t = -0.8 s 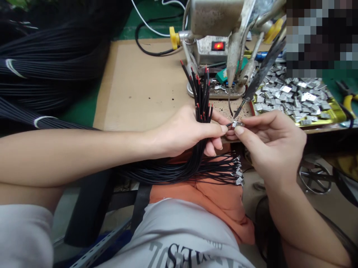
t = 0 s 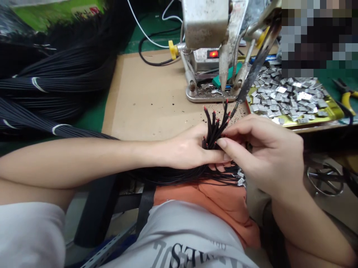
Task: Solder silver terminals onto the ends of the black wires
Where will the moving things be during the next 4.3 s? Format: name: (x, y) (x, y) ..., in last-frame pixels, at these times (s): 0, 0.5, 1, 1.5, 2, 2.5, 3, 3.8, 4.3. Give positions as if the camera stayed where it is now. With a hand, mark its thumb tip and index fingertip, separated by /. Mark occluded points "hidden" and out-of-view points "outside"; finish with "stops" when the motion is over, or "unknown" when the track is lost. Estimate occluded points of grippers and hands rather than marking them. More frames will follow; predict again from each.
bundle of black wires: (208, 150) (199, 155) (200, 155) (196, 148) (197, 144) stops
silver terminal: hidden hidden hidden (275, 101) (236, 118) (233, 118) (234, 118) (230, 122) (231, 121)
left hand: (235, 166)/(230, 161) (247, 145)/(230, 145) (238, 140)/(228, 142) (225, 134)/(228, 127) (225, 125)/(226, 122) (225, 122)/(225, 120) (225, 123)/(226, 120) (223, 127)/(225, 123) (225, 125)/(225, 123)
right hand: (222, 139)/(219, 142) (230, 138)/(237, 141) (268, 105)/(265, 106) (278, 104)/(268, 97) (232, 119)/(241, 114) (230, 118)/(238, 114) (231, 118)/(239, 113) (227, 121)/(238, 119) (228, 121)/(239, 120)

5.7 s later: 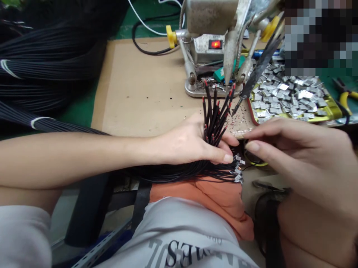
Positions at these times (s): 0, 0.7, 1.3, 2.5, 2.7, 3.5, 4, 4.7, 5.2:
bundle of black wires: (208, 149) (204, 152) (204, 153) (198, 151) (197, 148) (194, 139) stops
silver terminal: hidden hidden hidden hidden (282, 89) (235, 117) stops
left hand: (232, 161)/(237, 150) (234, 147)/(228, 148) (235, 149)/(225, 156) (231, 142)/(232, 138) (228, 139)/(229, 133) (225, 122)/(228, 119) stops
right hand: (244, 140)/(241, 137) (232, 138)/(234, 138) (227, 137)/(232, 146) (261, 104)/(255, 108) (285, 95)/(276, 84) (229, 118)/(242, 111) (231, 117)/(242, 111) (231, 116)/(243, 111) (228, 117)/(242, 113)

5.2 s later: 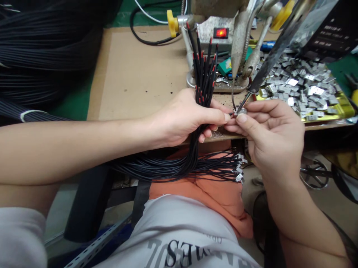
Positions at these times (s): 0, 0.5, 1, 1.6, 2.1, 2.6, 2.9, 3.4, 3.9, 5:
bundle of black wires: (196, 136) (198, 139) (198, 137) (198, 138) (199, 141) (211, 149) (204, 153) (202, 153) (198, 148) (196, 136)
left hand: (229, 120)/(231, 116) (228, 124)/(230, 118) (230, 121)/(230, 116) (233, 122)/(232, 117) (236, 128)/(236, 124) (249, 167)/(239, 152) (259, 150)/(236, 148) (249, 159)/(236, 149) (229, 135)/(236, 130) (226, 117)/(232, 113)
right hand: (234, 114)/(248, 109) (234, 116)/(247, 115) (235, 113)/(246, 113) (237, 115)/(247, 113) (230, 119)/(245, 118) (233, 135)/(239, 128) (242, 129)/(241, 129) (230, 139)/(242, 146) (264, 104)/(257, 97) (237, 113)/(248, 106)

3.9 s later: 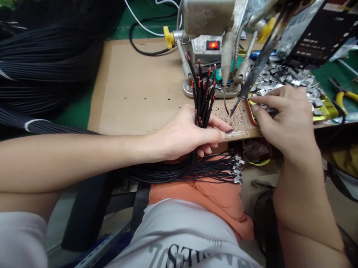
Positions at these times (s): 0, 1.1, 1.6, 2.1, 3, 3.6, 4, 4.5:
bundle of black wires: (195, 150) (193, 140) (193, 139) (193, 139) (194, 141) (194, 141) (194, 143) (206, 154)
left hand: (223, 137)/(229, 132) (221, 121)/(226, 117) (220, 120)/(224, 118) (222, 121)/(225, 118) (220, 125)/(223, 120) (221, 125)/(225, 120) (222, 128)/(227, 123) (266, 158)/(239, 155)
right hand: (256, 107)/(249, 101) (230, 117)/(240, 111) (228, 115)/(240, 111) (230, 115)/(240, 111) (227, 121)/(240, 119) (228, 120)/(240, 118) (225, 122)/(238, 121) (251, 139)/(247, 133)

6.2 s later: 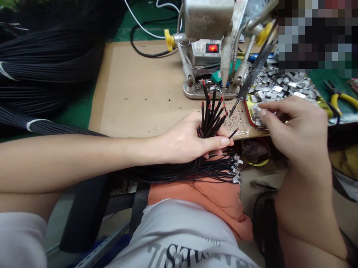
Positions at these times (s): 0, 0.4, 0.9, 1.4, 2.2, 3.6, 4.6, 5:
bundle of black wires: (200, 155) (200, 156) (191, 149) (189, 144) (189, 142) (192, 142) stops
silver terminal: hidden hidden (277, 95) (234, 116) (233, 116) (230, 119) stops
left hand: (235, 144)/(229, 146) (231, 146)/(233, 145) (221, 134)/(226, 124) (220, 123)/(223, 120) (219, 119)/(224, 118) (224, 124)/(225, 124) (228, 124)/(226, 127) (228, 124)/(227, 129)
right hand: (262, 111)/(256, 106) (256, 113)/(254, 109) (272, 97)/(278, 95) (228, 115)/(236, 109) (229, 114)/(239, 111) (225, 120)/(239, 118) stops

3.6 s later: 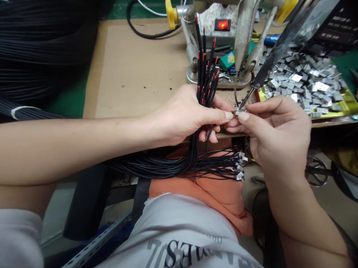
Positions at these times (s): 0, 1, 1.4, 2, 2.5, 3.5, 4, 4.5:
bundle of black wires: (195, 137) (196, 137) (196, 138) (196, 138) (196, 138) (199, 149) (214, 152) (204, 151)
silver terminal: (239, 112) (240, 112) (241, 112) (240, 113) (240, 112) (247, 125) hidden hidden
left hand: (232, 117)/(234, 117) (237, 118)/(235, 120) (237, 118)/(237, 123) (239, 120)/(235, 121) (239, 119)/(236, 122) (248, 137)/(242, 130) (260, 171)/(243, 151) (258, 142)/(235, 141)
right hand: (234, 113)/(250, 111) (235, 113)/(249, 112) (236, 113)/(250, 113) (235, 113)/(250, 113) (236, 112)/(250, 110) (251, 128)/(259, 123) (239, 128)/(241, 125) (239, 126)/(251, 131)

